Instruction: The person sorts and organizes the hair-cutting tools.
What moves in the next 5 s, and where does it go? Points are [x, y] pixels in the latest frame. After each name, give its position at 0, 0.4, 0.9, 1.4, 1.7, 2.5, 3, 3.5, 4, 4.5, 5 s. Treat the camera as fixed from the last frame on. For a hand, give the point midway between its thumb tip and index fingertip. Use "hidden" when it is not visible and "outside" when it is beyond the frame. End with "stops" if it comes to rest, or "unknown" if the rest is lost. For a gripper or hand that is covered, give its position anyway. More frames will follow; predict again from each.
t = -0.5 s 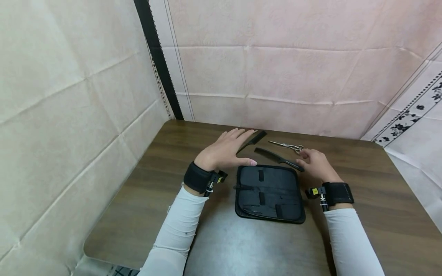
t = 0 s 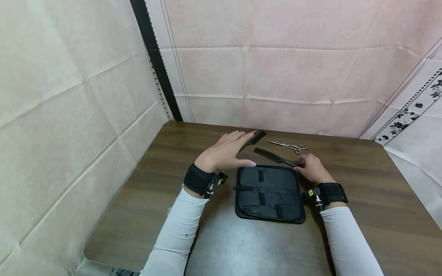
black wide comb with handle: [278, 159] [277, 159] [278, 159] [280, 157] [278, 148] [263, 127] [264, 125] [270, 129] [283, 133] [278, 134] [254, 147]
right hand: [294, 165] [295, 168] [297, 170] [297, 166] [296, 159] [287, 152] [282, 155] [279, 159] [273, 164] [272, 178] [282, 193]

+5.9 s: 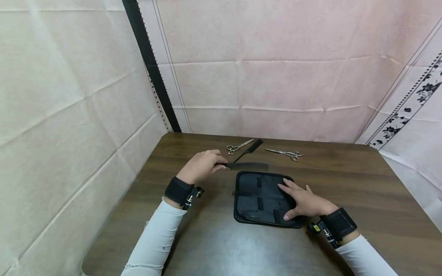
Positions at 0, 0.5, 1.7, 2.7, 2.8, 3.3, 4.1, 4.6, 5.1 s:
black wide comb with handle: [240, 166] [236, 166] [234, 172] [236, 173] [236, 172] [238, 173] [240, 175] stops

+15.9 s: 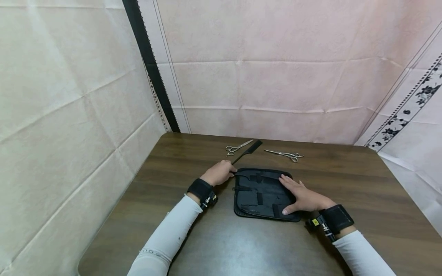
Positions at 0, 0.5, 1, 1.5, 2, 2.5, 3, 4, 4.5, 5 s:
right hand: [279, 194] [286, 196] stops

